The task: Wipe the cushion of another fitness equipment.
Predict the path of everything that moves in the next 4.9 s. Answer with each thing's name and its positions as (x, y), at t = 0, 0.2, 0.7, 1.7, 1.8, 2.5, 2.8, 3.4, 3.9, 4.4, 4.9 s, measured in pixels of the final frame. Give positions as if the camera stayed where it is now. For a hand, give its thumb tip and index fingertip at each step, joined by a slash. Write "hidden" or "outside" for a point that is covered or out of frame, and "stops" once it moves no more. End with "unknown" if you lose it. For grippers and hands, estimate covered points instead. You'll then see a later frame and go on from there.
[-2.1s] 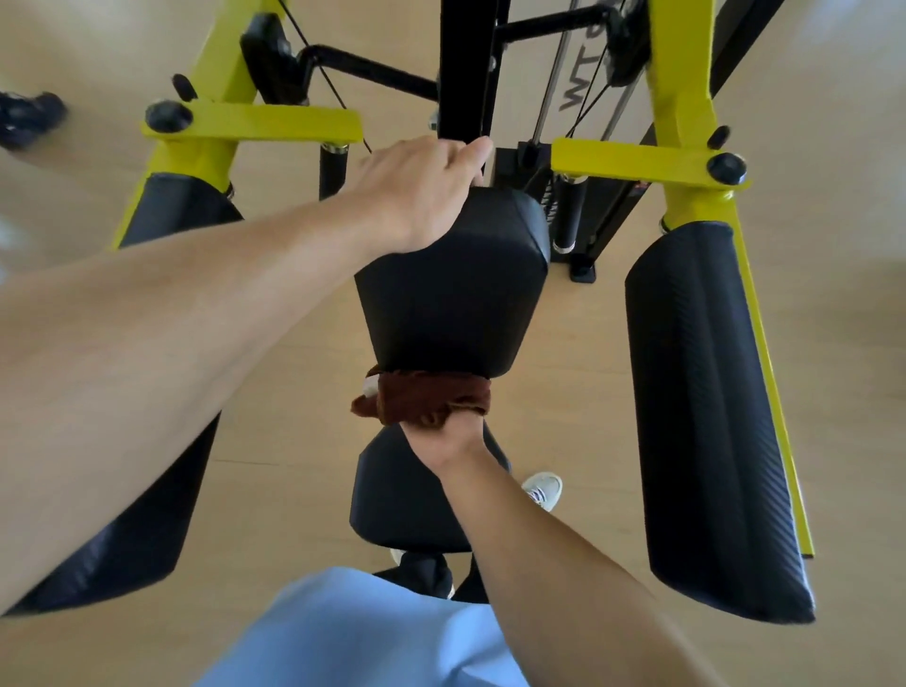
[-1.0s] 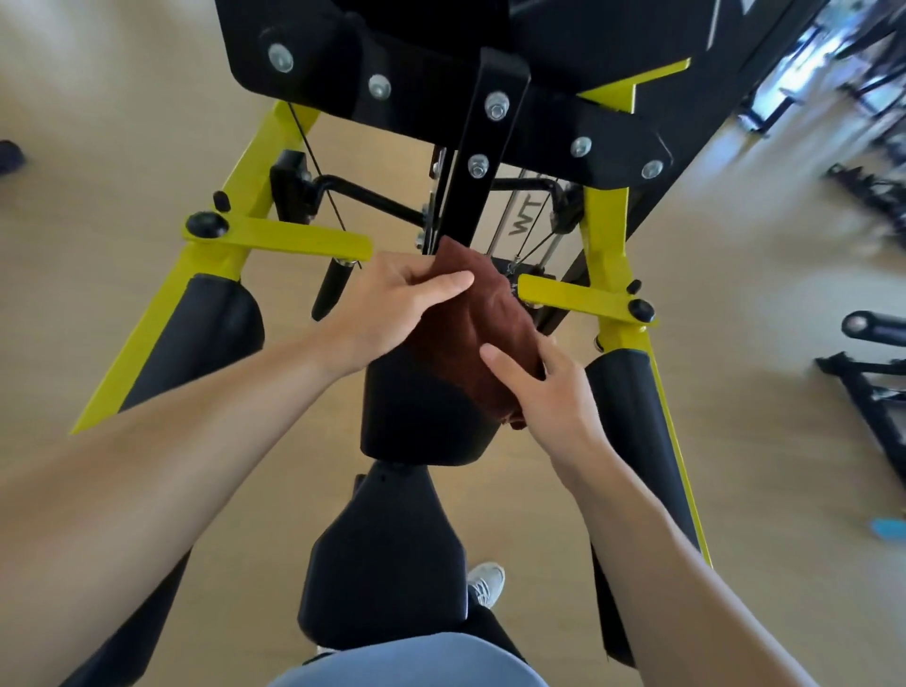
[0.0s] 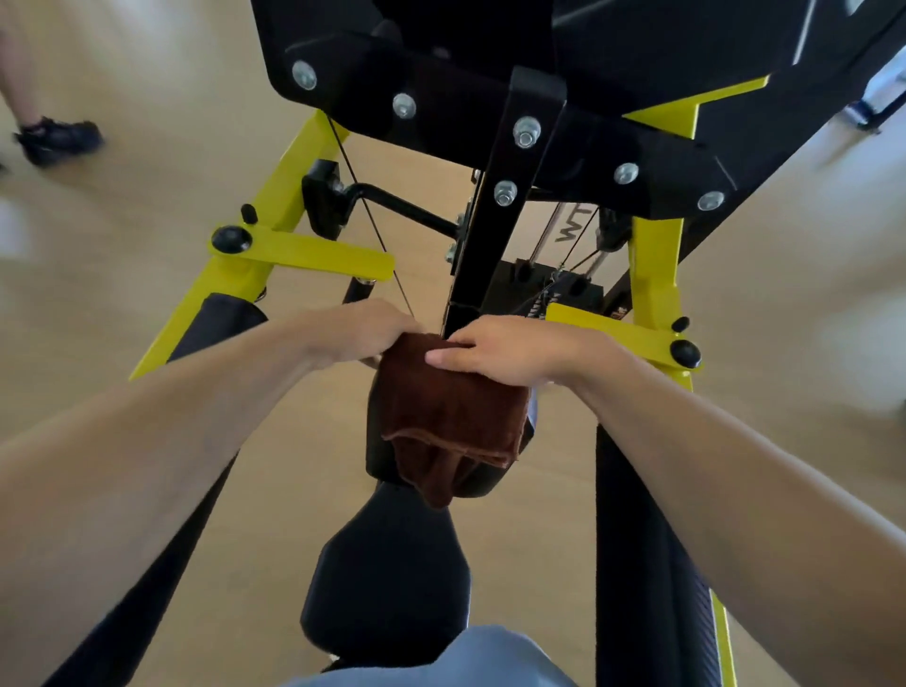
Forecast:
brown towel: (450, 411) (447, 408) (480, 408) (479, 414) (484, 411) (493, 416) (444, 403) (458, 412) (477, 417) (470, 413) (471, 411)
left hand: (409, 331)/(428, 359) (408, 323)/(411, 348) (481, 333)/(463, 362) (528, 346)/(501, 366) (533, 349)/(496, 367) (521, 314)/(495, 351) (418, 290)/(424, 313) (439, 417)/(444, 372) (464, 395)/(473, 359) (455, 387)/(461, 368) (427, 332)/(430, 349)
right hand: (424, 348)/(445, 378) (419, 346)/(430, 377) (491, 344)/(500, 390) (525, 363)/(511, 402) (528, 360)/(512, 385) (516, 362)/(501, 356) (423, 353)/(407, 337) (455, 392)/(436, 335) (491, 415)/(478, 375) (504, 423)/(491, 393) (463, 353)/(440, 345)

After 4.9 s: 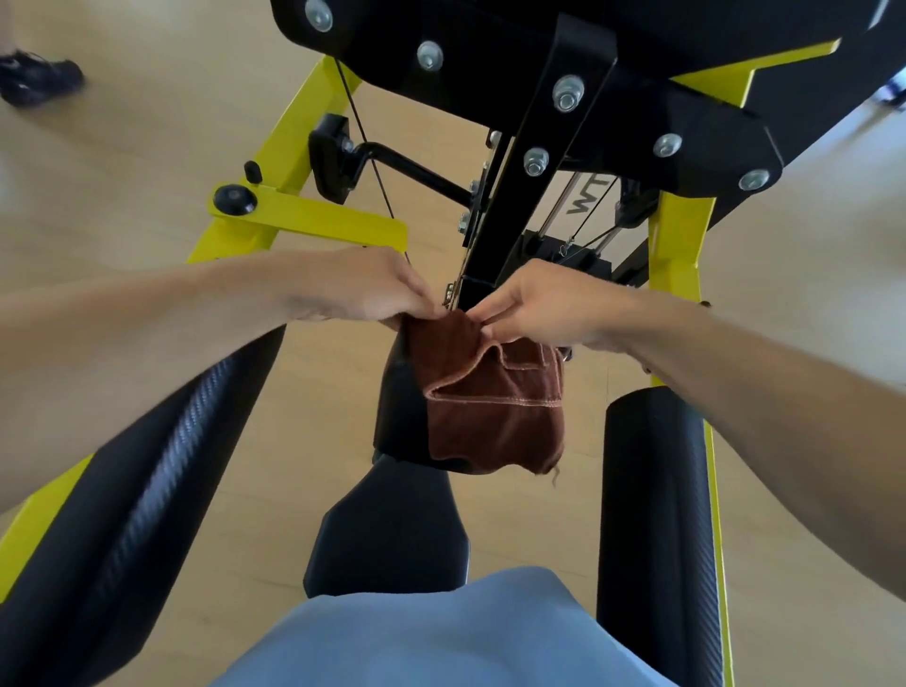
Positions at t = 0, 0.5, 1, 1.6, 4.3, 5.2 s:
brown towel: (488, 394) (485, 392) (456, 395) (437, 362) (508, 484) (393, 463)
left hand: (445, 309)/(448, 327) (466, 315)/(473, 325) (375, 352)/(381, 357) (335, 448)/(341, 423) (449, 507)/(479, 479) (315, 501)/(317, 482)
right hand: (483, 333)/(458, 323) (492, 362)/(474, 339) (371, 348)/(373, 344) (374, 435)/(380, 410) (528, 494)/(526, 478) (470, 493)/(448, 471)

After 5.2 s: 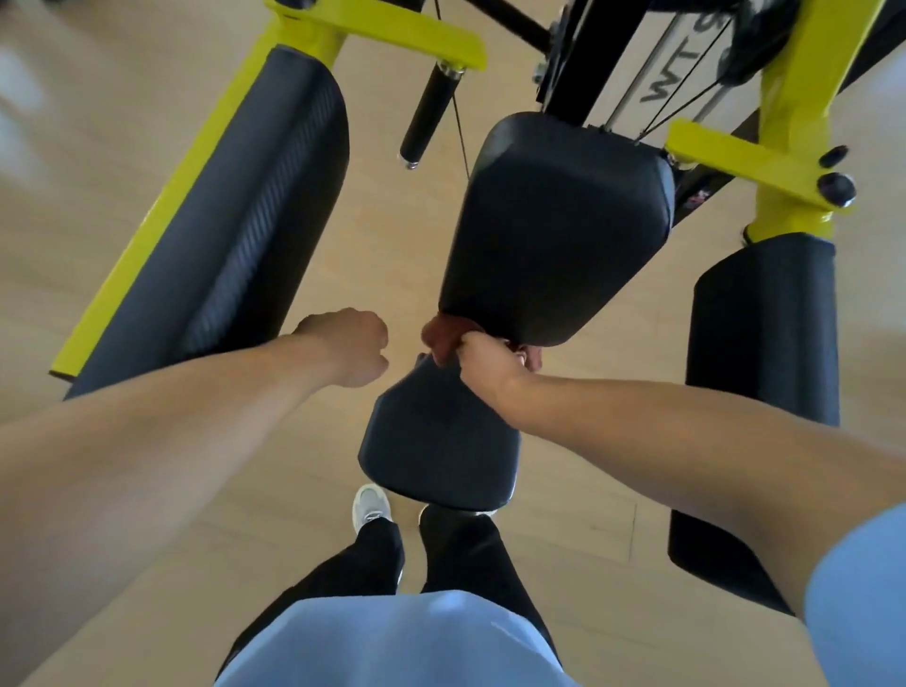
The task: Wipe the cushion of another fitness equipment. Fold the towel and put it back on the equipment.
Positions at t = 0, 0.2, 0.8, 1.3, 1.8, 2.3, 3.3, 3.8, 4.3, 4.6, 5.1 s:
brown towel: (453, 337) (509, 353) (648, 141) (584, 244) (548, 439) (681, 669) outside outside outside outside outside
left hand: (380, 355)/(379, 343) (414, 362)/(411, 345) (523, 193)/(526, 186) (560, 193)/(574, 118) (562, 366)/(598, 338) (632, 640)/(635, 578) outside outside outside outside outside
right hand: (537, 366)/(508, 352) (563, 385)/(535, 401) (667, 199)/(661, 206) (613, 140)/(636, 123) (583, 394)/(572, 416) (718, 644)/(704, 648) outside outside outside outside outside

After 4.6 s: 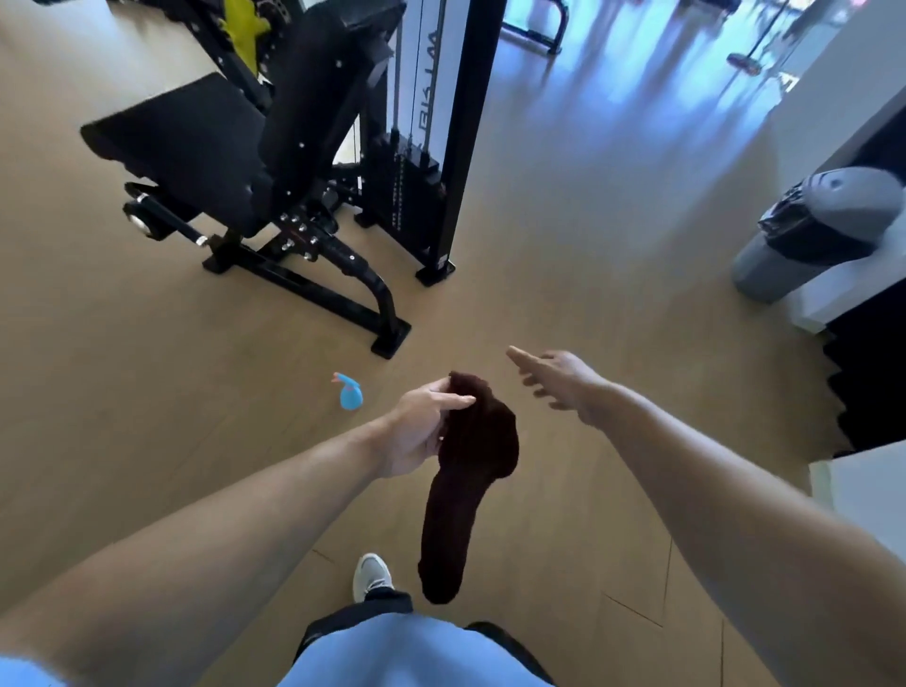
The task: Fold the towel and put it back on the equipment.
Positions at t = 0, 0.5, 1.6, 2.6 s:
brown towel: (467, 467) (462, 286) (422, 161) (385, 222)
left hand: (465, 401)/(486, 395) (449, 270)/(437, 278) (435, 170)/(435, 167) (379, 241)/(369, 244)
right hand: (505, 350)/(518, 376) (483, 272)/(479, 283) (416, 152)/(415, 168) (392, 188)/(391, 191)

